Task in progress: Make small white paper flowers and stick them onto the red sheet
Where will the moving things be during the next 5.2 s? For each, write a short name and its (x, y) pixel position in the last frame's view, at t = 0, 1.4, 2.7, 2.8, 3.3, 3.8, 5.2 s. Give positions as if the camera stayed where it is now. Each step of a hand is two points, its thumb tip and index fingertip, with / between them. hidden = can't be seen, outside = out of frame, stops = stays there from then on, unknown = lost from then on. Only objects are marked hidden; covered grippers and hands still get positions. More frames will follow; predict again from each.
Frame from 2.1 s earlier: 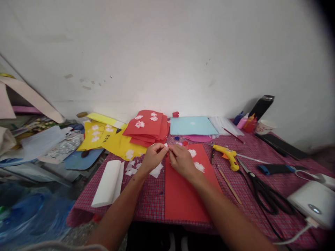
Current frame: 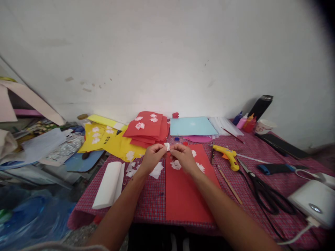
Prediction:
small white paper piece: (167, 146) (166, 147) (167, 146) (166, 146) (163, 146) (154, 141) (168, 146)
small white paper scrap: hidden hidden hidden hidden (172, 146) (163, 152) hidden
left hand: (166, 148)/(166, 153) (168, 150)/(166, 152) (166, 150)/(163, 152) (165, 150)/(162, 152) (161, 149)/(159, 152) (154, 143)/(152, 145) (167, 150)/(167, 151)
right hand: (171, 150)/(172, 152) (169, 149)/(171, 154) (172, 148)/(173, 152) (173, 148)/(174, 152) (176, 147)/(177, 150) (166, 156)/(164, 159) (170, 150)/(169, 151)

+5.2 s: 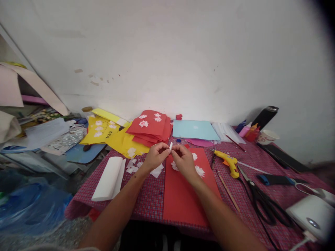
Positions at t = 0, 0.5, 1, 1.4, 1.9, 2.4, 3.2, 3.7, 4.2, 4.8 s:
small white paper piece: (171, 146) (171, 146) (172, 147) (170, 146) (166, 144) (158, 139) (170, 147) stops
left hand: (170, 150)/(170, 151) (170, 149)/(170, 152) (170, 149)/(170, 151) (167, 146)/(167, 149) (164, 144)/(163, 147) (156, 139)/(156, 141) (170, 148)/(171, 152) stops
right hand: (172, 151)/(171, 151) (171, 151)/(171, 151) (173, 149)/(173, 152) (175, 148)/(176, 151) (178, 146)/(180, 150) (166, 162)/(161, 163) (173, 151)/(171, 151) (173, 150)/(172, 152) stops

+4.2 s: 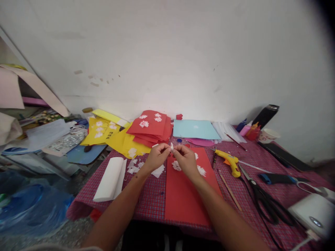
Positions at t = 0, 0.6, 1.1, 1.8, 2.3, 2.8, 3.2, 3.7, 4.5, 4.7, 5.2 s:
small white paper piece: (172, 146) (172, 147) (172, 146) (172, 147) (172, 147) (172, 145) (172, 146) (172, 150) (171, 148) (167, 147) (162, 146)
left hand: (170, 149)/(172, 152) (171, 149)/(171, 152) (172, 151)/(173, 149) (171, 150)/(171, 151) (171, 150)/(171, 151) (171, 149)/(170, 151) (169, 147)/(168, 149) (172, 149)/(171, 151) (171, 150)/(172, 150) (169, 149)/(169, 149) (164, 146)/(162, 147)

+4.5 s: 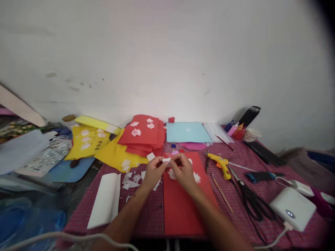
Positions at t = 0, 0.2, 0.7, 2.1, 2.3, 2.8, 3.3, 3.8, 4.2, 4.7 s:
small white paper piece: (166, 160) (163, 159) (157, 158) (168, 160) stops
left hand: (167, 162)/(168, 161) (165, 161)/(164, 160) (159, 158)/(158, 158) (167, 165)/(168, 162) (167, 165)/(169, 162) (167, 164)/(168, 162) (167, 165)/(169, 162) (167, 165)/(169, 163) stops
right hand: (172, 161)/(173, 162) (171, 162)/(170, 165) (167, 167)/(163, 166) (170, 165)/(169, 166) stops

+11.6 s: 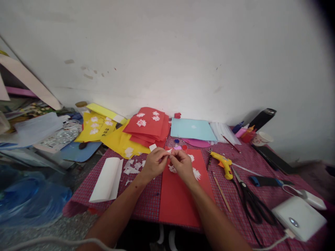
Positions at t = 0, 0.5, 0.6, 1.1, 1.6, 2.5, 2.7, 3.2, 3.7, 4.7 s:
small white paper piece: (169, 151) (169, 151) (169, 151) (169, 151) (168, 151) (168, 152) (167, 152) (169, 152) (168, 152) (154, 143)
left hand: (167, 156)/(171, 156) (167, 156)/(170, 156) (167, 156)/(170, 155) (167, 155)/(169, 156) (167, 154)/(168, 156) (166, 153)/(167, 157) (166, 152)/(166, 156) (168, 154)/(168, 157) (164, 150)/(165, 154) (150, 141)/(150, 143)

